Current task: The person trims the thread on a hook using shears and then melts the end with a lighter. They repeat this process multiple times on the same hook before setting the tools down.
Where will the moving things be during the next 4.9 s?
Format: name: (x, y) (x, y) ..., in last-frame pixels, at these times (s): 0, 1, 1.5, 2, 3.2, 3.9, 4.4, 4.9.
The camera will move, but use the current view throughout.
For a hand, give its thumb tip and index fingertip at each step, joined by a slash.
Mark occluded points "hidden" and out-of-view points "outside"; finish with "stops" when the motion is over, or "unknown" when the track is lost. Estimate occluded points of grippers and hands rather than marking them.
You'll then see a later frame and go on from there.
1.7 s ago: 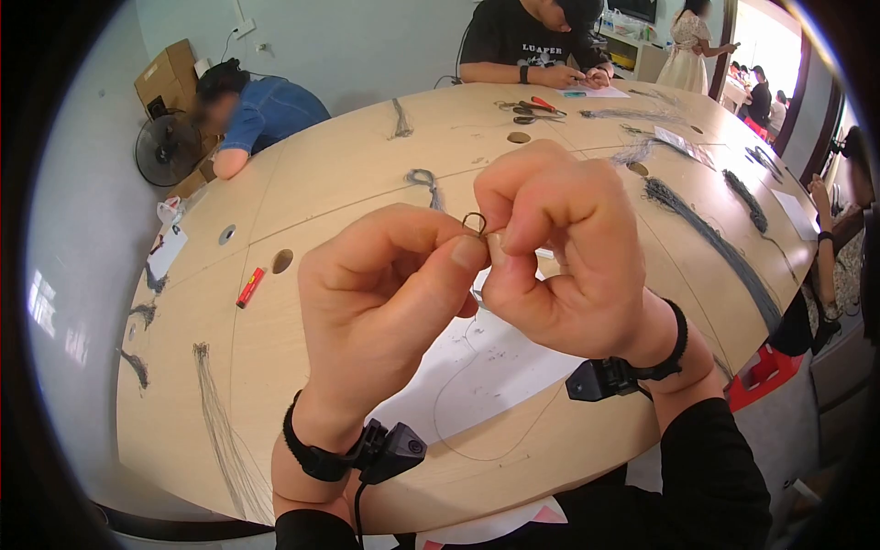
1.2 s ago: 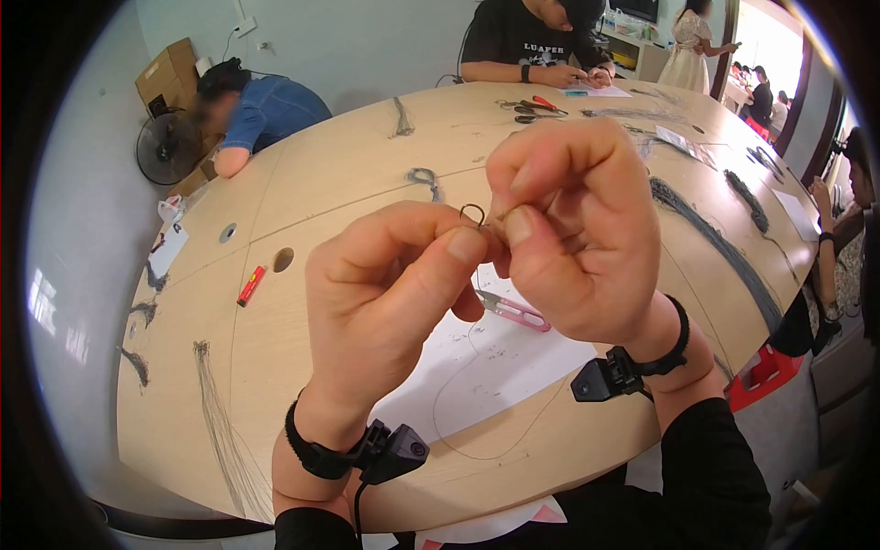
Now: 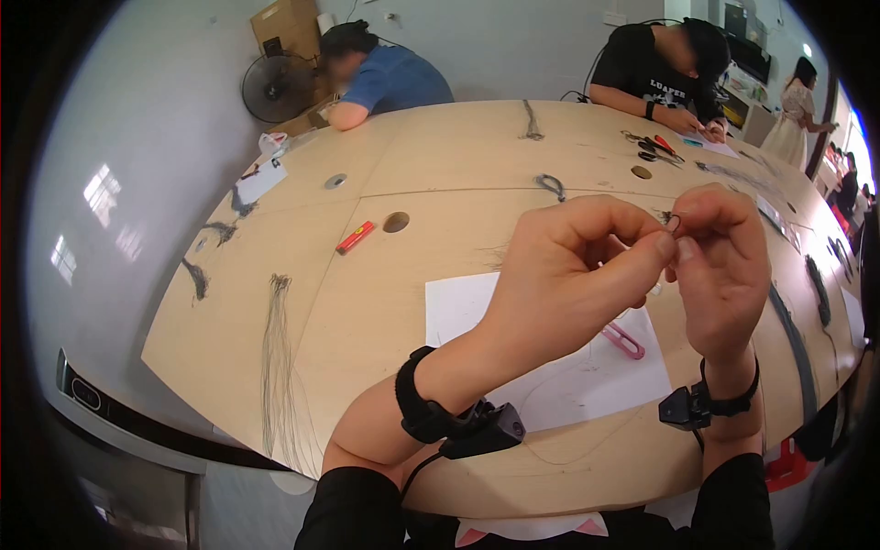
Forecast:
small black fishing hook with thread: (674, 224) (671, 231) (669, 233) (668, 232) (667, 233) (661, 226) (667, 237) (670, 244)
right hand: (684, 245)/(689, 212) (682, 250)/(680, 226) (680, 252)/(680, 227) (678, 253)/(675, 230) (674, 255)/(673, 230) (687, 245)/(702, 212) (679, 246)/(704, 208) (679, 254)/(703, 233)

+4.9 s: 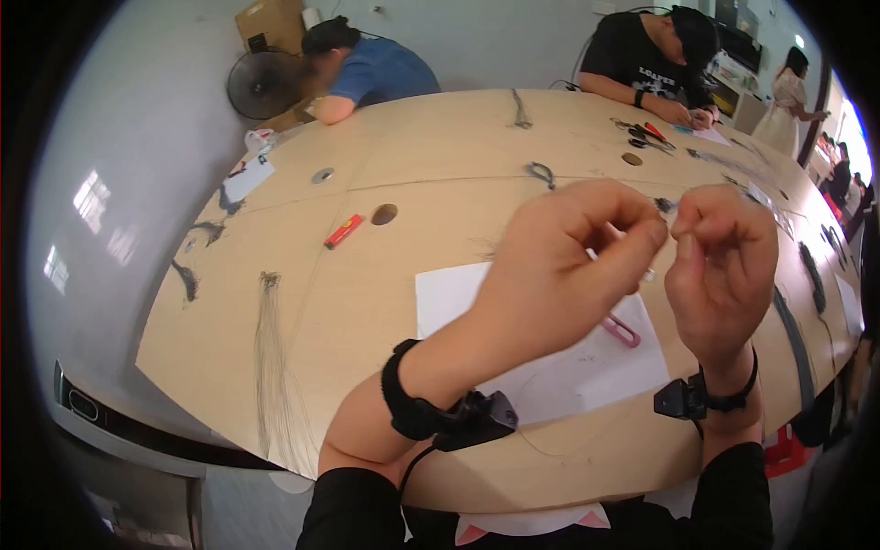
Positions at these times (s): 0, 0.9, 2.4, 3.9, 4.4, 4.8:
right hand: (676, 239)/(701, 216) (688, 242)/(713, 216) (661, 237)/(689, 216) (664, 242)/(677, 222) (691, 234)/(703, 210) (671, 249)/(685, 221)

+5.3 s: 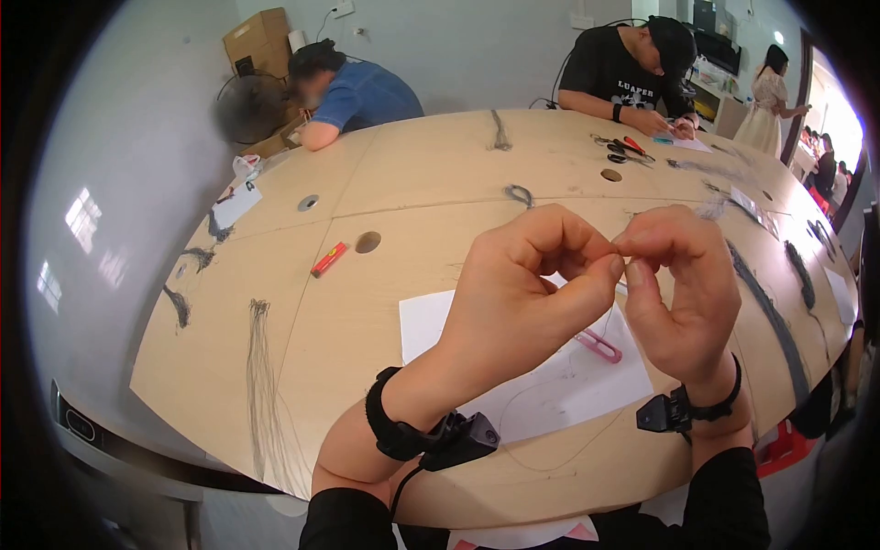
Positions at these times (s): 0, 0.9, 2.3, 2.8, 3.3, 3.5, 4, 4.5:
small black fishing hook with thread: (617, 253) (625, 258) (625, 259) (628, 259) (600, 231) (579, 207) (587, 222) (595, 229)
pink-handled thread shears: (593, 341) (593, 341) (593, 341) (593, 341) (593, 341) (593, 341) (580, 334) (661, 228)
left hand: (608, 265)/(599, 261) (615, 266)/(608, 258) (622, 270)/(615, 256) (623, 275)/(618, 248) (594, 242)/(593, 199) (582, 225)/(574, 172) (589, 241)/(575, 191) (593, 244)/(586, 197)
right hand: (634, 262)/(643, 241) (625, 271)/(648, 249) (649, 270)/(647, 235) (646, 261)/(658, 226) (623, 245)/(622, 219) (584, 295)/(586, 288) (581, 341)/(593, 330) (619, 254)/(613, 230)

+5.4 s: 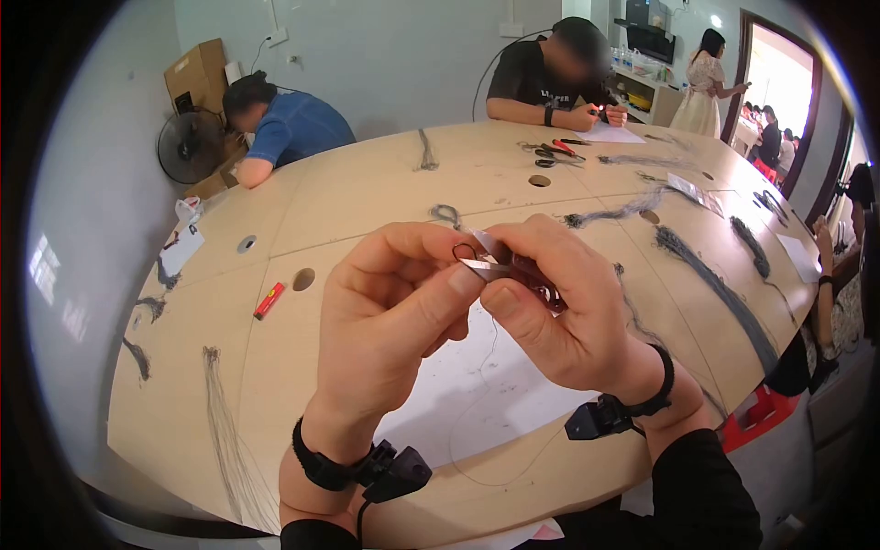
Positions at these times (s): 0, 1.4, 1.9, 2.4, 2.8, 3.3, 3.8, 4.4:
small black fishing hook with thread: (465, 252) (476, 266) (478, 267) (487, 272) (494, 277) (480, 270) (512, 288) (482, 270)
pink-handled thread shears: (512, 269) (520, 275) (521, 272) (536, 274) (616, 262) (606, 267) (591, 311) (594, 284)
left hand: (462, 267)/(456, 244) (466, 277)/(471, 251) (464, 286)/(474, 255) (469, 282)/(470, 260) (493, 293)/(484, 259) (484, 289)/(463, 228) (507, 303)/(492, 239) (485, 296)/(469, 225)
right hand: (485, 297)/(488, 246) (486, 318)/(493, 243) (482, 320)/(493, 241) (492, 316)/(500, 243) (536, 296)/(537, 241) (542, 279)/(551, 239) (538, 294)/(547, 253) (525, 299)/(528, 259)

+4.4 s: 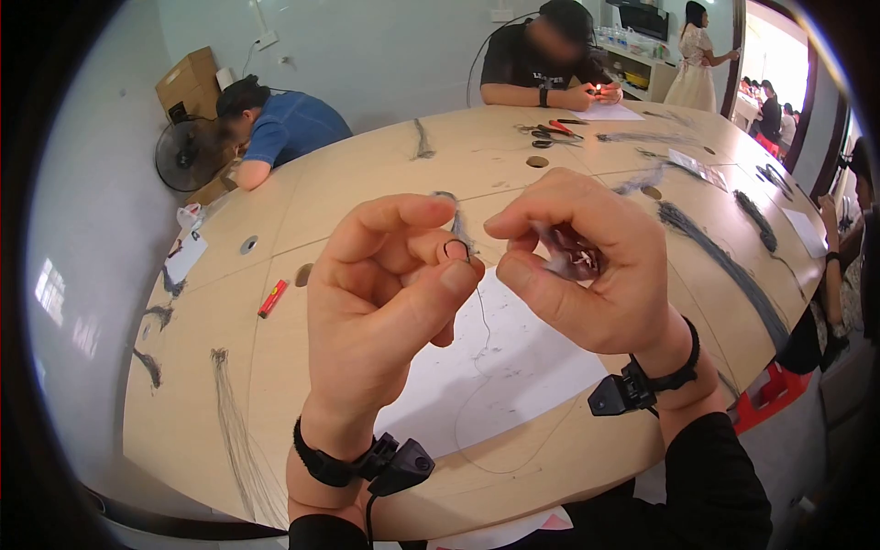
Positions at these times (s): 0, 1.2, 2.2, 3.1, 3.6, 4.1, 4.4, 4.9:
small black fishing hook with thread: (458, 249) (498, 264) (499, 258) (491, 246) (486, 251) (489, 253) (491, 253) (444, 225)
pink-handled thread shears: (569, 254) (546, 317) (556, 271) (571, 258) (559, 266) (559, 272) (558, 274) (556, 241)
left hand: (461, 276)/(443, 203) (492, 280)/(470, 211) (487, 279)/(468, 204) (466, 271)/(455, 202) (464, 275)/(464, 218) (468, 276)/(469, 222) (468, 276)/(471, 223) (443, 246)/(433, 187)
right hand: (508, 278)/(507, 235) (517, 290)/(522, 260) (516, 262)/(521, 216) (521, 252)/(513, 208) (519, 259)/(506, 215) (520, 264)/(508, 218) (521, 262)/(508, 219) (496, 270)/(512, 208)

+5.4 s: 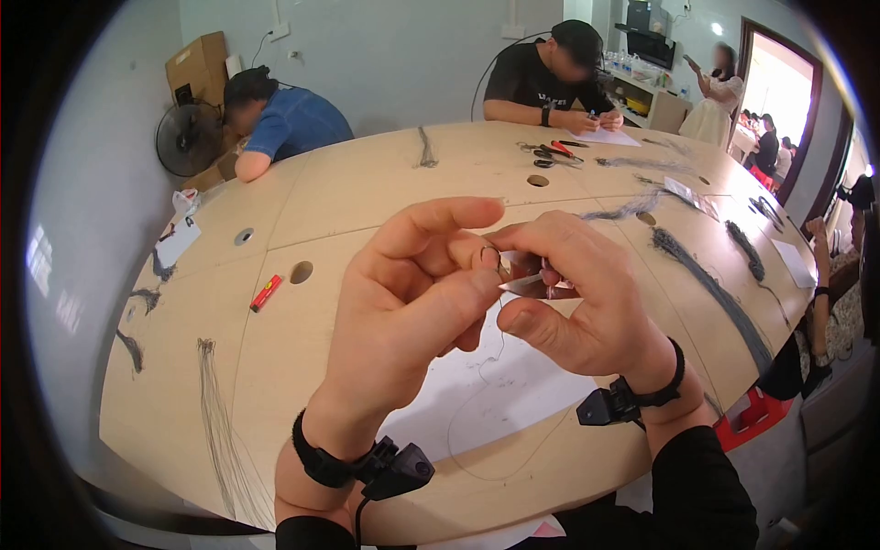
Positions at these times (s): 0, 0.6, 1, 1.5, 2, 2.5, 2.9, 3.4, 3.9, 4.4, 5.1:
small black fishing hook with thread: (491, 257) (493, 268) (492, 272) (493, 277) (494, 274) (491, 287) (489, 292) (490, 292) (493, 280) (518, 280) (524, 281)
pink-handled thread shears: (535, 278) (533, 285) (529, 288) (527, 289) (516, 290) (518, 305) (520, 310) (520, 308) (591, 264) (591, 289) (581, 307)
left hand: (487, 270)/(487, 210) (491, 287)/(491, 218) (493, 287)/(489, 221) (489, 290)/(489, 217) (489, 295)/(487, 214) (482, 309)/(483, 216) (484, 316)/(483, 214) (489, 317)/(488, 214) (501, 296)/(482, 203) (512, 296)/(489, 209) (516, 296)/(497, 213)
right hand: (497, 317)/(508, 246) (496, 322)/(501, 259) (498, 325)/(495, 258) (496, 326)/(492, 248) (497, 319)/(493, 249) (498, 341)/(491, 260) (496, 347)/(494, 265) (499, 342)/(493, 266) (539, 319)/(531, 235) (539, 303)/(542, 248) (558, 294)/(551, 264)

